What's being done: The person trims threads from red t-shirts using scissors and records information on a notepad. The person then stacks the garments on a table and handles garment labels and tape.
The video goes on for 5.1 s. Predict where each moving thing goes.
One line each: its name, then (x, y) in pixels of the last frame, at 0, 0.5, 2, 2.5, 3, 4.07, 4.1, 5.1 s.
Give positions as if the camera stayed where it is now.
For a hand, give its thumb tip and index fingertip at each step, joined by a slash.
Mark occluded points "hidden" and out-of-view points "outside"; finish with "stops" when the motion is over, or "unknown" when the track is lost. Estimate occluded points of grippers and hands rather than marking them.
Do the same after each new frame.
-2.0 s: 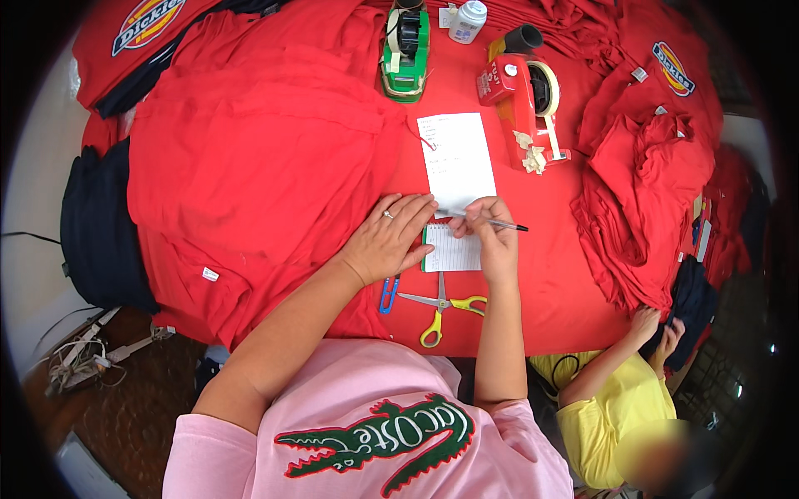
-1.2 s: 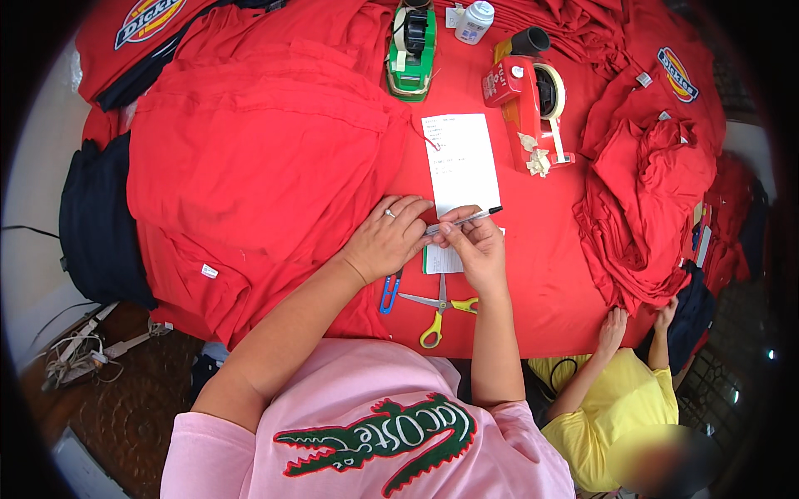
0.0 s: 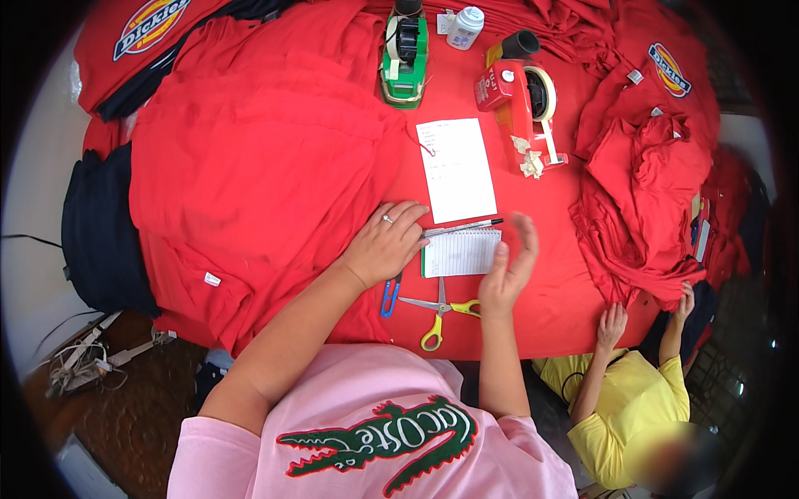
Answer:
clear ballpoint pen with black cap: (463, 227) (463, 227) (463, 227) (463, 227) (459, 234) (484, 195) stops
right hand: (499, 241)/(528, 219) (521, 246)/(554, 227) (521, 245)/(554, 227) (524, 247)/(553, 229) (433, 234)/(427, 230) (444, 171)/(460, 188) stops

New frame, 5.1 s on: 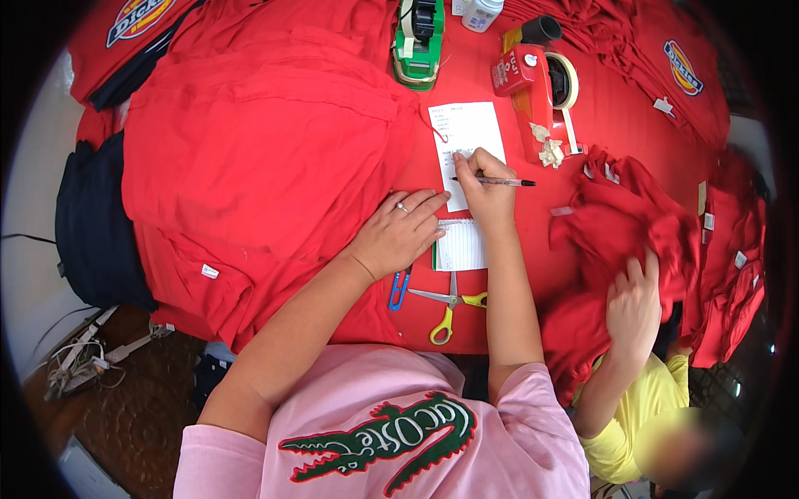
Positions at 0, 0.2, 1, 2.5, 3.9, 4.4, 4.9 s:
clear ballpoint pen with black cap: (494, 181) (495, 183) (487, 180) (482, 183) (497, 186) (516, 194) (525, 270)
right hand: (457, 157)/(474, 177) (458, 158)/(475, 177) (458, 157)/(474, 175) (452, 164)/(472, 181) (460, 163)/(481, 182) (483, 158)/(484, 167) (512, 224)/(511, 211)

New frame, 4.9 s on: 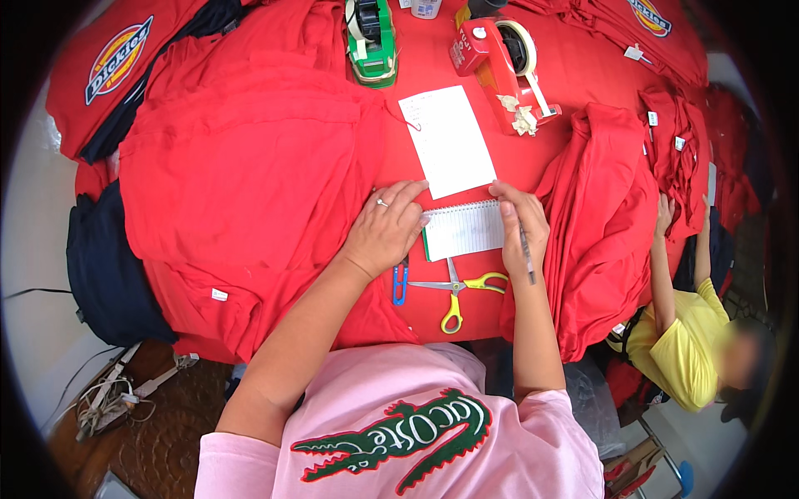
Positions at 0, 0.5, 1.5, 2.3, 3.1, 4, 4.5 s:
clear ballpoint pen with black cap: (524, 245) (494, 172) (488, 160) (493, 157) (489, 162) (481, 164) (482, 164)
right hand: (500, 200)/(496, 187) (439, 146)/(461, 151) (440, 144)/(463, 161) (444, 140)/(454, 147) (440, 146)/(462, 163) stops

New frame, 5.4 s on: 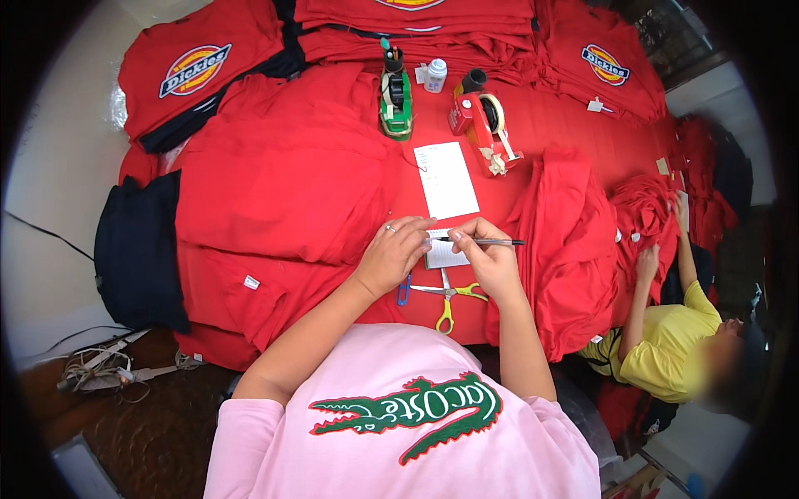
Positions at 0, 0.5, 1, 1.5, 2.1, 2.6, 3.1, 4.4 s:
clear ballpoint pen with black cap: (482, 241) (455, 242) (390, 218) (405, 244) (414, 247) (442, 263) (469, 253) (473, 188)
left hand: (425, 249)/(424, 238) (416, 260)/(410, 254) (376, 241)/(378, 238) (388, 266)/(395, 262) (399, 275)/(408, 268) (418, 286)/(422, 288) (435, 279)/(436, 297) (440, 238)/(440, 228)
right hand: (454, 233)/(453, 237) (426, 240)/(410, 229) (469, 247)/(492, 209) (543, 274)/(579, 268) (546, 273)/(580, 269) (523, 278)/(533, 260) (454, 246)/(446, 261) (444, 174)/(457, 187)

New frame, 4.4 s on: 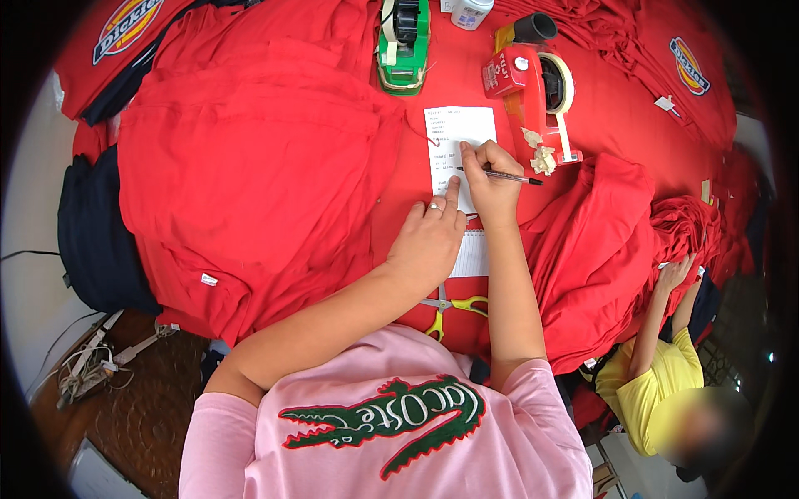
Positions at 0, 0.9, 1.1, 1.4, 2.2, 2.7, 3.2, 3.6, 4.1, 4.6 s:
clear ballpoint pen with black cap: (501, 175) (499, 174) (499, 175) (504, 175) (557, 293) (597, 327) (655, 301) hidden hidden hidden
left hand: (445, 233)/(447, 218) (442, 233)/(444, 217) (442, 232)/(444, 217) (442, 233)/(444, 219) (483, 297)/(477, 279) (498, 345)/(505, 316) (354, 299)/(362, 289) (323, 286)/(327, 278) (328, 279)/(331, 273) (432, 268)/(453, 233)
right hand: (463, 146)/(480, 168) (464, 144)/(479, 167) (465, 145)/(481, 167) (468, 144)/(484, 167) (528, 259)/(526, 280) (607, 303)/(590, 282) (656, 295)/(658, 285) (633, 196)/(624, 173) outside (617, 251)/(619, 242)

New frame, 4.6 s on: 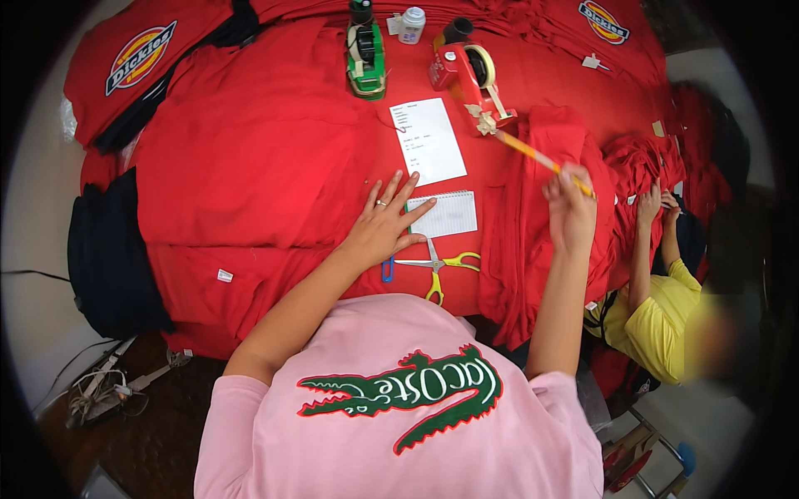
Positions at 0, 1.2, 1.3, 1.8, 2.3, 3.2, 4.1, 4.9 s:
small spiral notepad with green cover: (442, 215) (449, 217) (449, 217) (444, 220) (450, 217) (448, 217) (408, 209) (410, 208)
yellow pencil: (542, 158) (494, 230) (494, 229) (496, 244) (489, 244) (483, 245) (500, 244) (477, 224)
left hand: (420, 238)/(431, 203) (434, 241)/(443, 205) (434, 243)/(442, 210) (428, 240)/(436, 212) (437, 246)/(445, 207) (444, 230)/(444, 202) (393, 210)/(398, 204) (388, 268)/(396, 232)
right hand: (565, 173)/(565, 167) (487, 222)/(483, 220) (488, 222)/(483, 219) (472, 232)/(473, 222) (466, 225)/(467, 224) (462, 231)/(463, 223) (493, 219)/(482, 209) (449, 204)/(452, 202)

